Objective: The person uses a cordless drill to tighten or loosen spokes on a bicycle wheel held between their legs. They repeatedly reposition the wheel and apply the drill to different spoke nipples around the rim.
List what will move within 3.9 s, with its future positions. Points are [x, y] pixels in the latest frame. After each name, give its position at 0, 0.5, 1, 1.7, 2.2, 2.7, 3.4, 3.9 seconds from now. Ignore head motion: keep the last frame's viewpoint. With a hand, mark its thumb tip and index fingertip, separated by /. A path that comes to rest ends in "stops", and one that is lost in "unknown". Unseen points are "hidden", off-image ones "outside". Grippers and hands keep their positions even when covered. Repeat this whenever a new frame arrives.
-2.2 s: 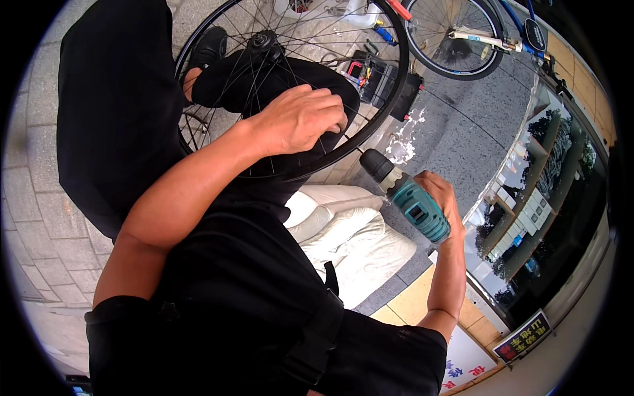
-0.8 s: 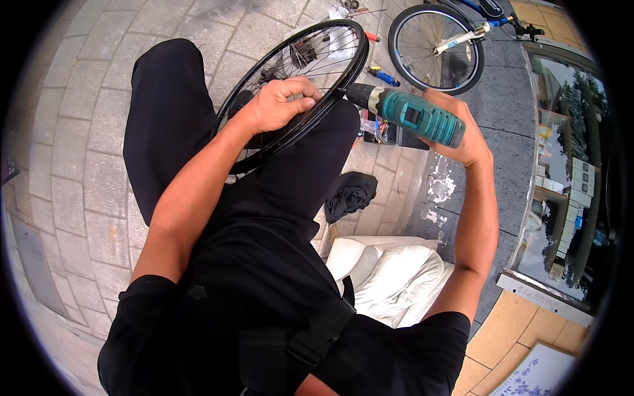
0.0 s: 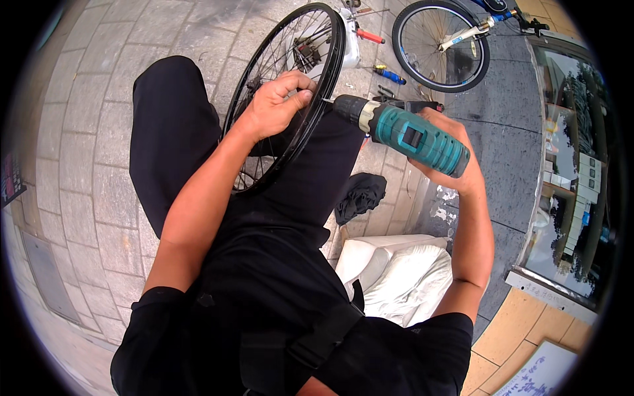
black spoked bicycle wheel: [285, 84] [288, 82] [292, 78] [296, 87] [295, 85] [294, 85] [287, 84] [278, 66]
teal cordless drill: [408, 136] [408, 123] [415, 133] [444, 150] [444, 148] [443, 148] [431, 125] [402, 78]
left hand: [308, 94]/[311, 94] [312, 95]/[313, 94] [324, 99]/[326, 96] [341, 109]/[348, 96] [341, 109]/[348, 97] [340, 109]/[347, 96] [326, 110]/[331, 106] [298, 80]/[305, 73]
right hand: [414, 157]/[416, 134] [404, 152]/[402, 135] [406, 158]/[404, 148] [427, 175]/[424, 166] [426, 177]/[424, 167] [425, 177]/[422, 167] [418, 154]/[412, 142] [393, 108]/[386, 98]

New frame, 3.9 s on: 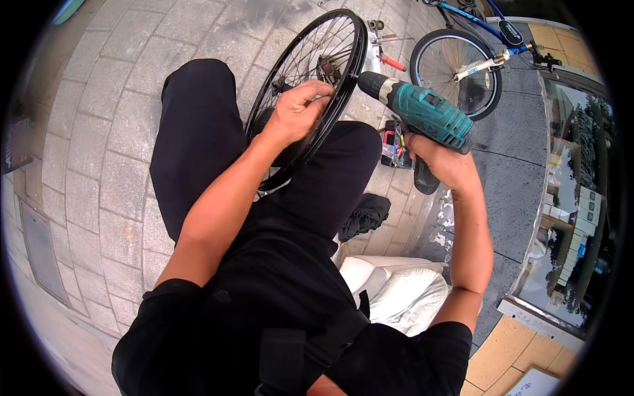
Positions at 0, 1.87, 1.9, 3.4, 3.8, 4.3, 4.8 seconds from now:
black spoked bicycle wheel: [307, 84] [297, 86] [297, 87] [313, 103] stops
teal cordless drill: [422, 111] [412, 129] [412, 129] [458, 154] [459, 155] [458, 151] [455, 150]
left hand: [325, 101]/[332, 95] [313, 95]/[321, 91] [314, 95]/[322, 92] [356, 121]/[361, 113] stops
right hand: [411, 138]/[406, 128] [415, 156]/[419, 137] [415, 156]/[420, 136] [456, 179]/[455, 158] [457, 180]/[455, 161] [458, 176]/[455, 160] [455, 169]/[449, 158]

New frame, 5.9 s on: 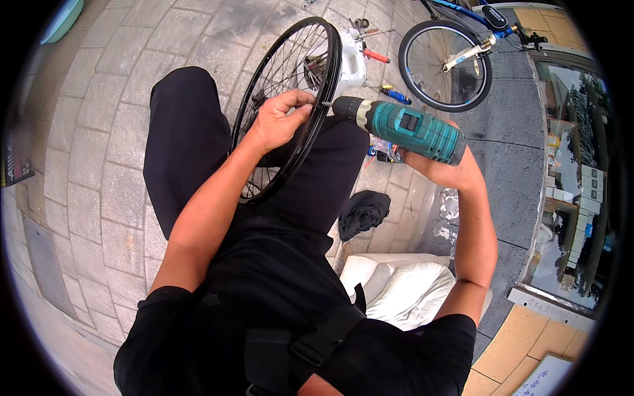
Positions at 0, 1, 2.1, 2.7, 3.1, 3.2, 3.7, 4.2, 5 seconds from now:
black spoked bicycle wheel: [285, 97] [292, 100] [297, 102] [296, 103] [298, 104] [298, 104] [290, 104] [288, 104] [279, 97]
teal cordless drill: [406, 128] [416, 134] [438, 150] [438, 152] [435, 153] [431, 155] [419, 136] [414, 126] [411, 119]
left hand: [307, 106]/[313, 101] [324, 116]/[327, 113] [337, 126]/[338, 124] [336, 126]/[338, 125] [335, 125]/[337, 124] [335, 125]/[337, 124] [307, 129]/[272, 121] [279, 141]/[277, 151] [305, 124]/[310, 116]
right hand: [406, 154]/[403, 143] [423, 157]/[420, 141] [439, 170]/[432, 158] [439, 172]/[432, 159] [436, 173]/[432, 155] [435, 169]/[432, 153] [424, 153]/[424, 134] [418, 145]/[412, 131] [414, 140]/[409, 125]

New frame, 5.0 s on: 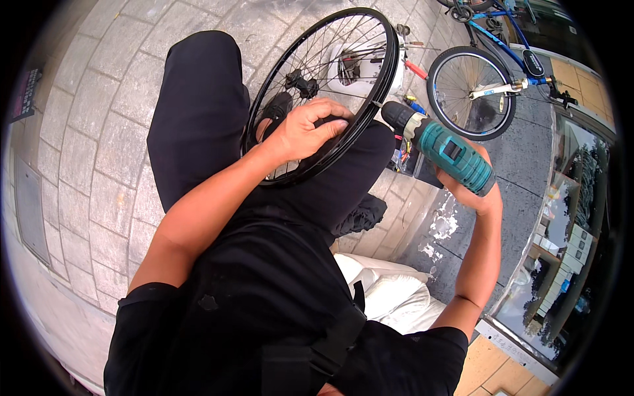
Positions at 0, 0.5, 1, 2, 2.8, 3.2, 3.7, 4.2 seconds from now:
black spoked bicycle wheel: [322, 89] [328, 70] [334, 70] [343, 81] [348, 85] [348, 91] stops
teal cordless drill: [445, 150] [463, 105] [458, 118] [435, 147] [440, 143] [449, 169] [461, 182] [463, 182]
left hand: [341, 124]/[348, 117] [372, 82]/[379, 77] [367, 88]/[374, 83] [352, 92]/[359, 94] [360, 99]/[364, 100] [374, 123]/[377, 119] [380, 130]/[384, 126] [380, 128]/[386, 125]
right hand: [441, 171]/[442, 155] [452, 126]/[451, 115] [451, 136]/[451, 128] [436, 172]/[444, 154] [438, 167]/[444, 156] [444, 192]/[445, 180] [449, 201]/[447, 189] [449, 198]/[449, 191]

